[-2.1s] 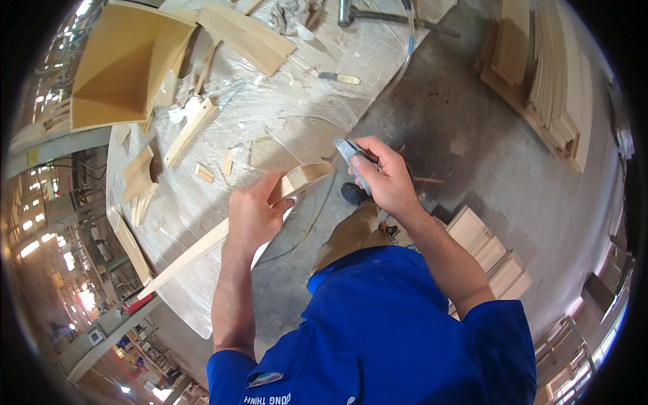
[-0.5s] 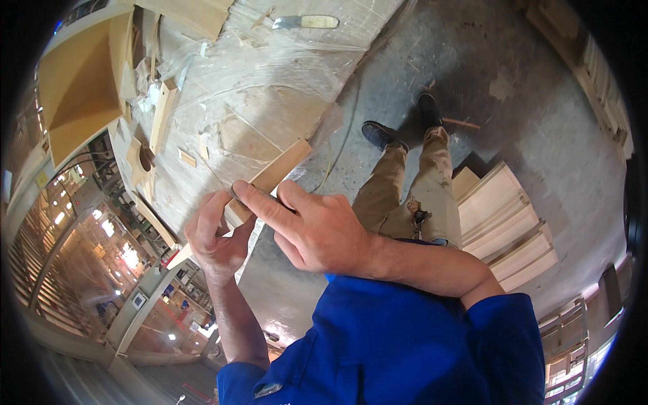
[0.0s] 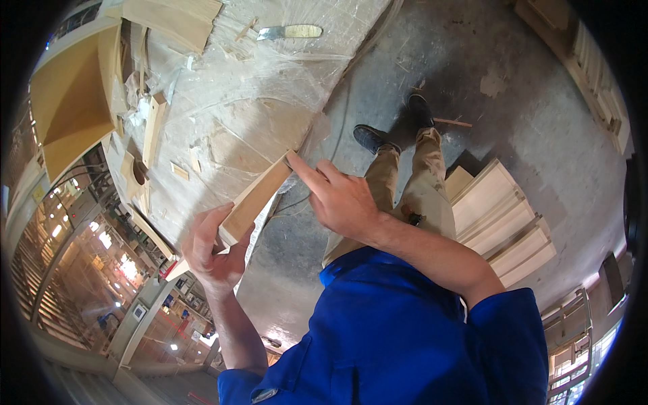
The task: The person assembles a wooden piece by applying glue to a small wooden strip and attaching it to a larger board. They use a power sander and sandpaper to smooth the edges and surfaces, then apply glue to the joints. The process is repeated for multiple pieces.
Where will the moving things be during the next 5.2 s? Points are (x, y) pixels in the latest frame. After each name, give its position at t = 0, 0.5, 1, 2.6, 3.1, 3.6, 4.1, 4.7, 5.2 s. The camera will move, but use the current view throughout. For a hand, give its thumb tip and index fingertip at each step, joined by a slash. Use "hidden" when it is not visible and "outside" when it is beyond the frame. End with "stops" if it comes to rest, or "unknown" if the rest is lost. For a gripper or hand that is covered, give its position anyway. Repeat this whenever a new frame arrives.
light wooden board: (248, 206) (236, 219) (175, 323) outside outside (252, 403) (246, 336) (261, 356) (271, 399)
flat metal blade: (292, 165) (351, 108) (286, 11) hidden hidden (285, 36) stops
small white glue bottle: (189, 63) (189, 63) (189, 63) (189, 63) (189, 63) (189, 63) (189, 63) outside outside
left hand: (245, 224)/(225, 207) (272, 235)/(262, 202) (225, 332)/(210, 328) outside unknown
right hand: (315, 198)/(290, 159) (354, 123)/(343, 82) (307, 24)/outside outside unknown

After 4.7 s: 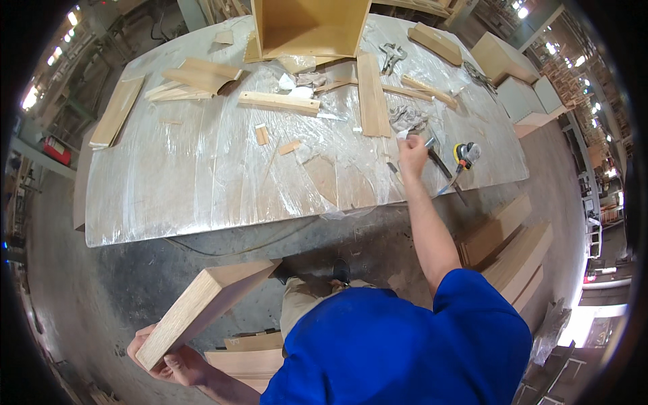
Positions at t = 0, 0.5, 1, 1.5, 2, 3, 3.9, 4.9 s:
light wooden board: (208, 302) (263, 335) (366, 289) (390, 255) (397, 248) (401, 248) (401, 253) (403, 258)
small white glue bottle: (403, 136) (400, 114) (433, 218) (477, 249) (482, 255) (480, 262) stops
left hand: (164, 354)/(141, 332) (257, 372)/(217, 362) (358, 307)/(328, 310) (385, 276)/(380, 282) (396, 274)/(401, 271) (401, 276)/(409, 272) (402, 281)/(409, 279) (401, 287)/(410, 287)
right hand: (393, 139)/(401, 138) (386, 119)/(392, 120) (430, 242)/(427, 216) (483, 259)/(479, 250) (487, 264)/(489, 256) (484, 270)/(487, 265) stops

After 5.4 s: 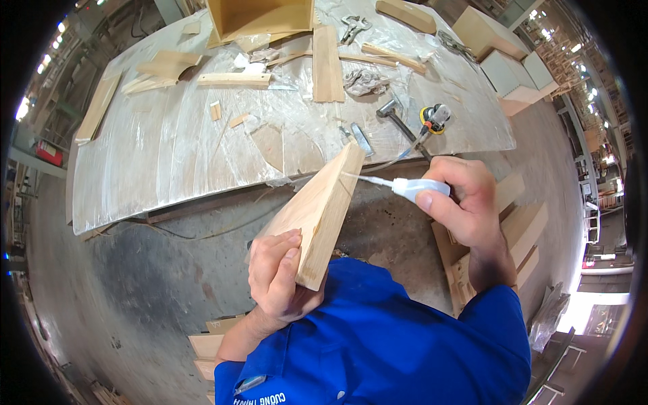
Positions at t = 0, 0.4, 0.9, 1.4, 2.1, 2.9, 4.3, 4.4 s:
small white glue bottle: (419, 188) (424, 173) (420, 171) (423, 167) (423, 165) (424, 186) (428, 173) (427, 172)
left hand: (315, 253)/(300, 249) (318, 256)/(302, 255) (318, 256)/(304, 251) (319, 255)/(307, 248) (322, 256)/(308, 249) (326, 256)/(312, 248) (326, 263)/(312, 256) (326, 263)/(312, 256)
right hand: (420, 198)/(426, 195) (423, 180)/(429, 180) (422, 177)/(427, 177) (424, 174)/(429, 175) (424, 172)/(429, 172) (426, 192)/(428, 190) (429, 176)/(430, 179) (428, 176)/(430, 178)

